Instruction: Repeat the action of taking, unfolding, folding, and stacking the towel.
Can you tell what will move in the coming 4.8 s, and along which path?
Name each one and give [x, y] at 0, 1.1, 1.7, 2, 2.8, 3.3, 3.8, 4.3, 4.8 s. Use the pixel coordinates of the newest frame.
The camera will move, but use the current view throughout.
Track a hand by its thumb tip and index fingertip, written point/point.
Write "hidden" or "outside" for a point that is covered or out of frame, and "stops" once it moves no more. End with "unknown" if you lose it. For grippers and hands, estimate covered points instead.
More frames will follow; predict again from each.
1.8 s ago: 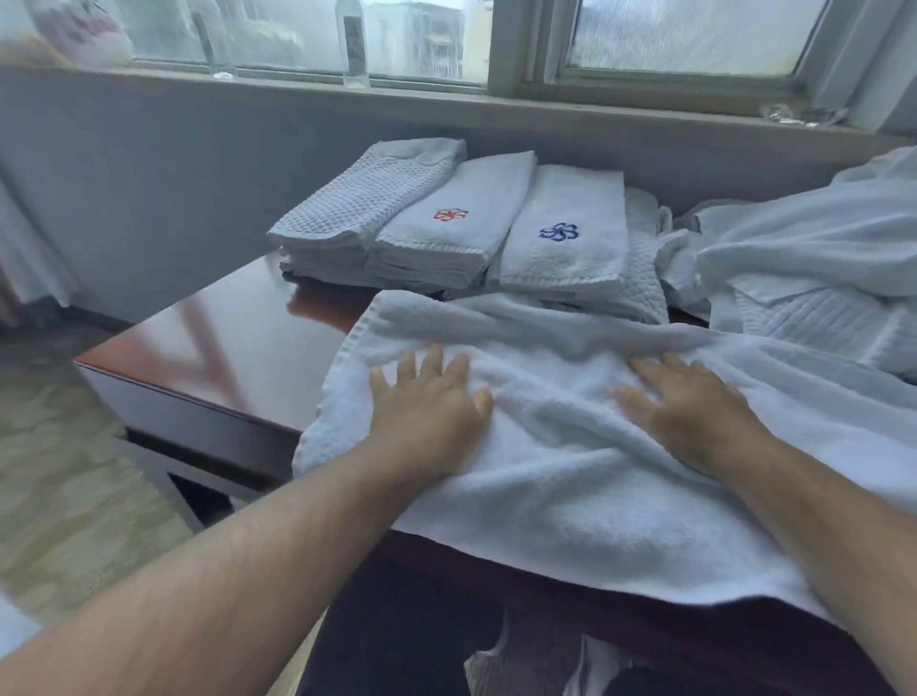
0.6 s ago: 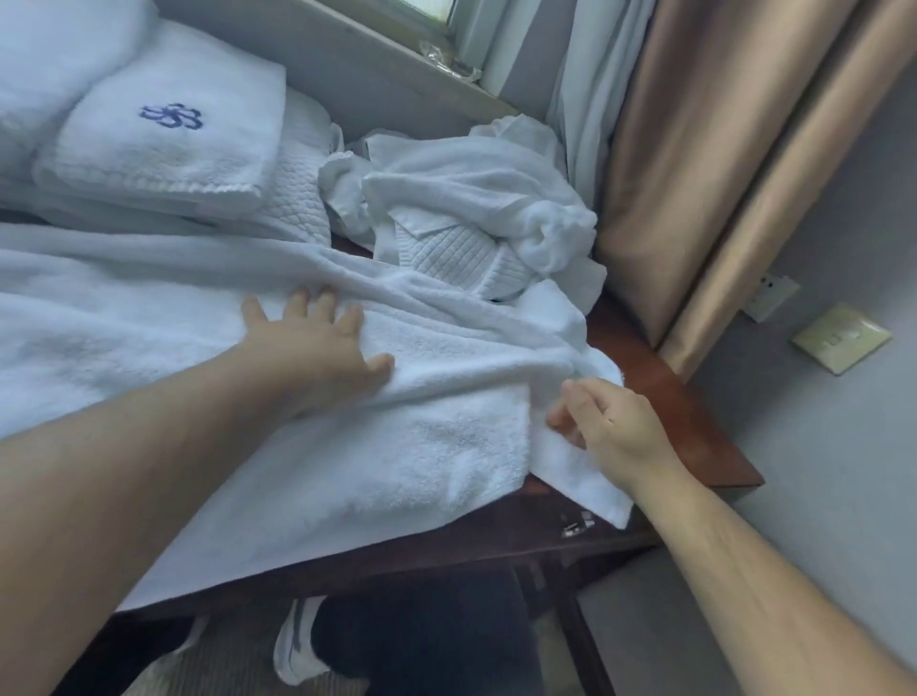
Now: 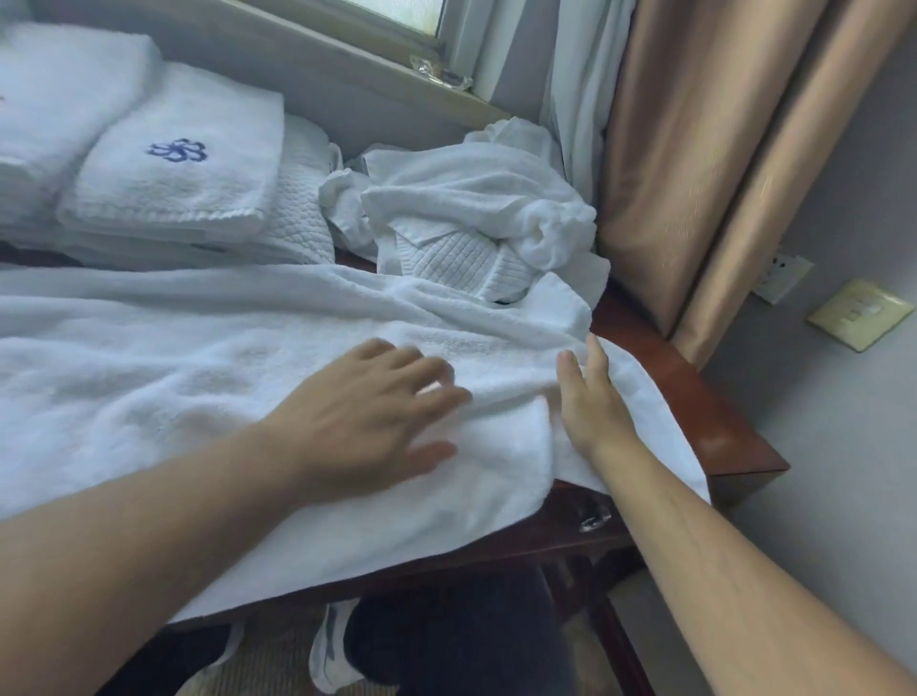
white towel with red flower embroidery: [251, 409] [326, 419] [361, 407] [382, 395] [392, 404] [414, 430] [397, 466] [382, 478] [378, 487]
left hand: [460, 447]/[468, 387] [416, 343]/[428, 334] [370, 267]/[391, 246] [374, 285]/[390, 240] [424, 311]/[415, 285] [440, 349]/[447, 280] [480, 380]/[481, 355] [479, 427]/[505, 385] [477, 402]/[485, 378]
right hand: [565, 351]/[592, 332] [529, 290]/[531, 304] [552, 296]/[550, 298] [580, 302]/[570, 308] [544, 258]/[529, 310] [541, 280]/[532, 291] [623, 360]/[618, 342] [662, 377]/[708, 353] [565, 342]/[594, 344]

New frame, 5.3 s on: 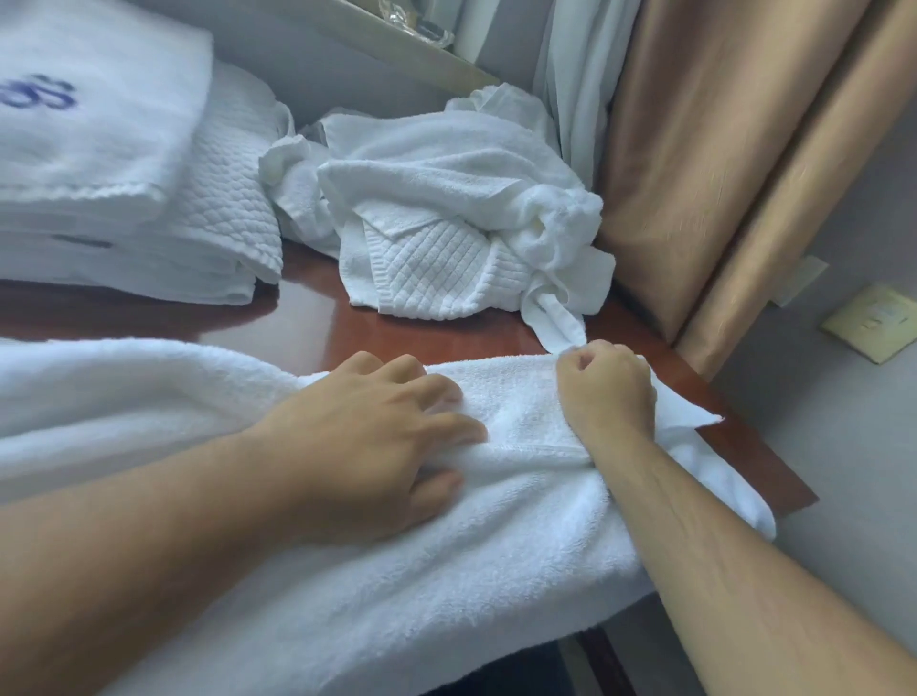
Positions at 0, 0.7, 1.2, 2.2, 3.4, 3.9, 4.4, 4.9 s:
white towel with red flower embroidery: [301, 552] [239, 482] [221, 450] [190, 476] [271, 500] [217, 464] [230, 468] [241, 472]
left hand: [473, 464]/[489, 422] outside outside outside outside [497, 447]/[478, 355] [504, 436]/[498, 422] [503, 409]/[500, 417]
right hand: [581, 349]/[576, 377] outside outside outside [110, 381]/[189, 306] [558, 382]/[579, 381] [589, 385]/[594, 377] [639, 396]/[666, 400]

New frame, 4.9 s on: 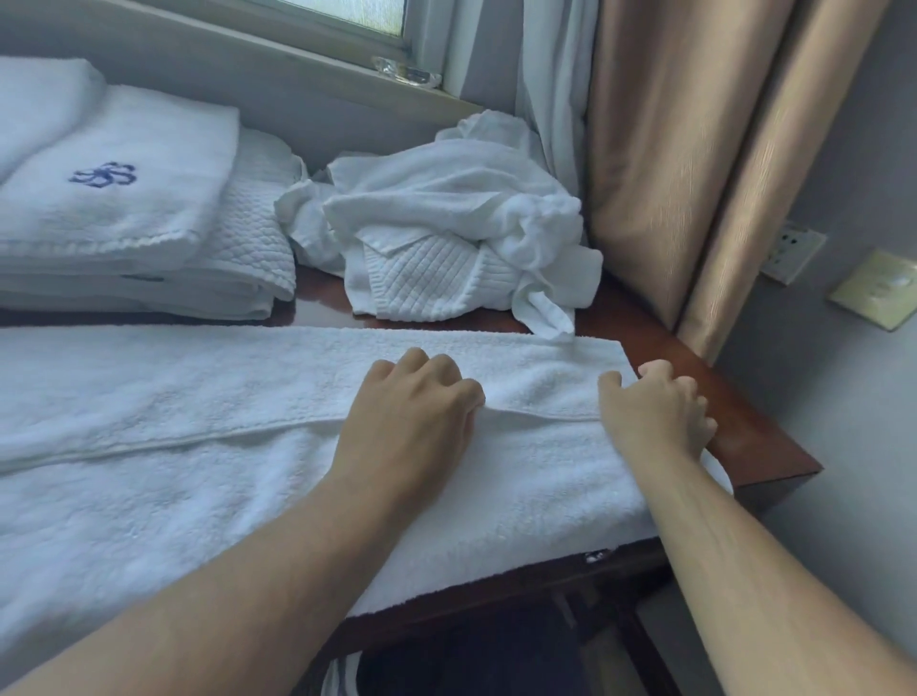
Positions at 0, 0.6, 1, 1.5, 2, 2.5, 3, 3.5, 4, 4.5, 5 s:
white towel with red flower embroidery: [265, 452] [275, 455] [278, 455] [275, 446] [266, 459] [267, 476] [282, 449] [299, 397] [388, 429] [276, 453] [265, 424]
left hand: [471, 385]/[474, 395] [473, 409]/[489, 408] [461, 418]/[480, 414] [482, 411]/[506, 395] [532, 469]/[536, 455] [521, 530]/[529, 508] [497, 448]/[508, 455] [487, 422]/[501, 387] [489, 353]/[469, 315] [411, 351]/[397, 338] outside
right hand: [619, 375]/[651, 379] [602, 363]/[666, 364] [620, 367]/[637, 357] [599, 350]/[596, 346] [584, 406]/[578, 389] [677, 493]/[662, 508] [734, 449]/[758, 436] [695, 385]/[698, 369] [645, 345]/[661, 373] [450, 424]/[469, 438] [54, 690]/[36, 570]

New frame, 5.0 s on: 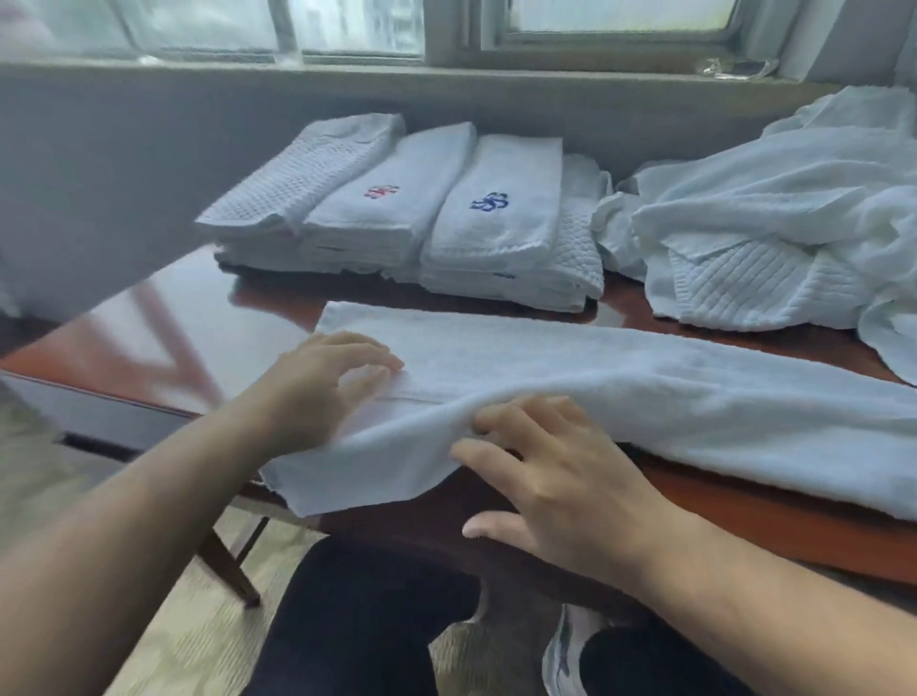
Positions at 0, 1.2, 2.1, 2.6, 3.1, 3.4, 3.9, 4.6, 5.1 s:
white towel with red flower embroidery: [602, 395] [563, 366] [524, 376] [575, 376] [619, 392] [624, 391] [635, 393] [545, 374] [573, 379]
left hand: [386, 367]/[402, 371] [338, 375]/[365, 347] [344, 309]/[326, 285] [485, 358]/[478, 310] [591, 380]/[587, 324] [600, 358]/[603, 310] [647, 321]/[655, 318] [667, 383]/[674, 340] [698, 415]/[699, 360]
right hand: [472, 525]/[469, 450] [446, 311]/[476, 327] [485, 310]/[514, 319] [613, 314]/[633, 337] [691, 360]/[714, 383] [700, 339]/[721, 362] [757, 353]/[776, 357] outside outside

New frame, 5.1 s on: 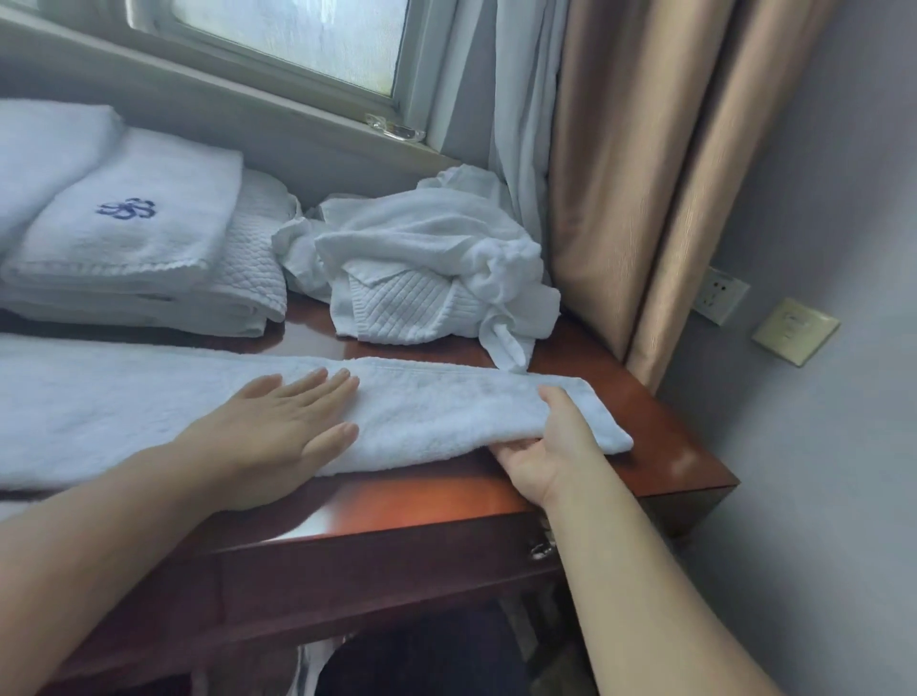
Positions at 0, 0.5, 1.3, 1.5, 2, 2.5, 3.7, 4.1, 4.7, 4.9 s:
white towel with red flower embroidery: [236, 409] [240, 424] [35, 390] outside outside [7, 426] outside outside outside outside
left hand: [349, 425]/[362, 373] [268, 294]/[325, 345] outside outside outside outside outside outside outside outside
right hand: [527, 391]/[507, 403] [480, 340]/[476, 318] [51, 403]/[27, 404] outside [82, 374]/[77, 391] [251, 373]/[270, 346] outside [195, 144]/[19, 206] [15, 118]/outside [59, 100]/[2, 113]

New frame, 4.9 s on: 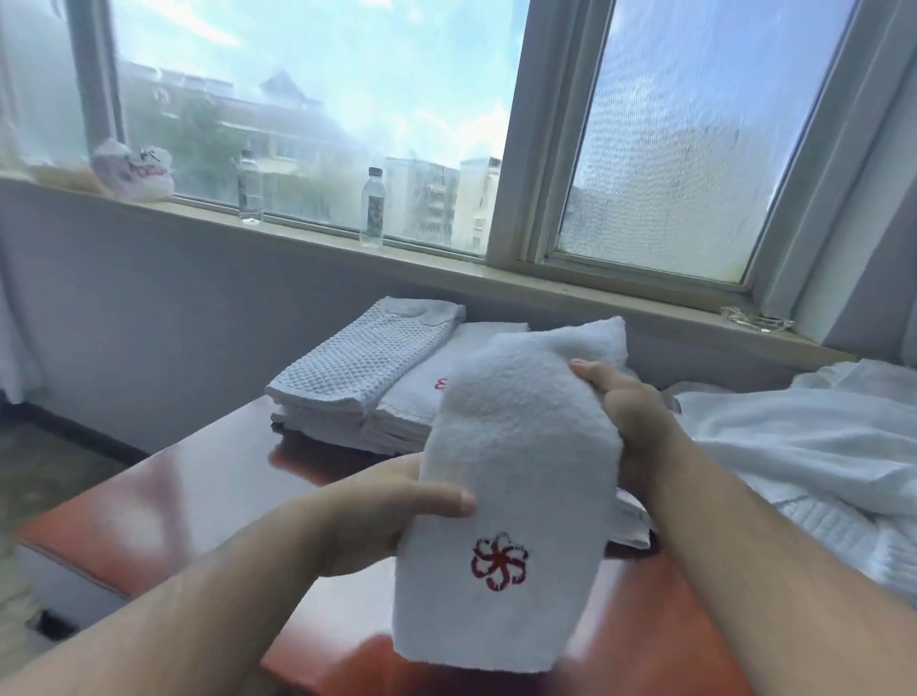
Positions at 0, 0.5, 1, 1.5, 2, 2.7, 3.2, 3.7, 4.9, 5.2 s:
white towel with red flower embroidery: [513, 481] [588, 377] [564, 413] [566, 410] [569, 421] [563, 404] [549, 388] stops
white quilted towel: [860, 545] [860, 545] [860, 545] [860, 545] [860, 545] [860, 545] [860, 545] [860, 545] [884, 559] [878, 558]
left hand: [472, 509]/[497, 479] [544, 353]/[553, 360] [529, 377]/[502, 373] [554, 370]/[549, 357] [592, 415]/[549, 368] [593, 418]/[541, 377] [584, 462]/[542, 411] [791, 573]/[786, 537] [898, 605]/[879, 533] outside/[866, 551]
right hand: [569, 368]/[541, 381] [625, 279]/[607, 289] [584, 349]/[589, 361] [589, 331]/[586, 321] [547, 346]/[546, 345] [577, 374]/[581, 362] [646, 484]/[644, 504] [900, 564]/[890, 586] outside outside/[909, 528]

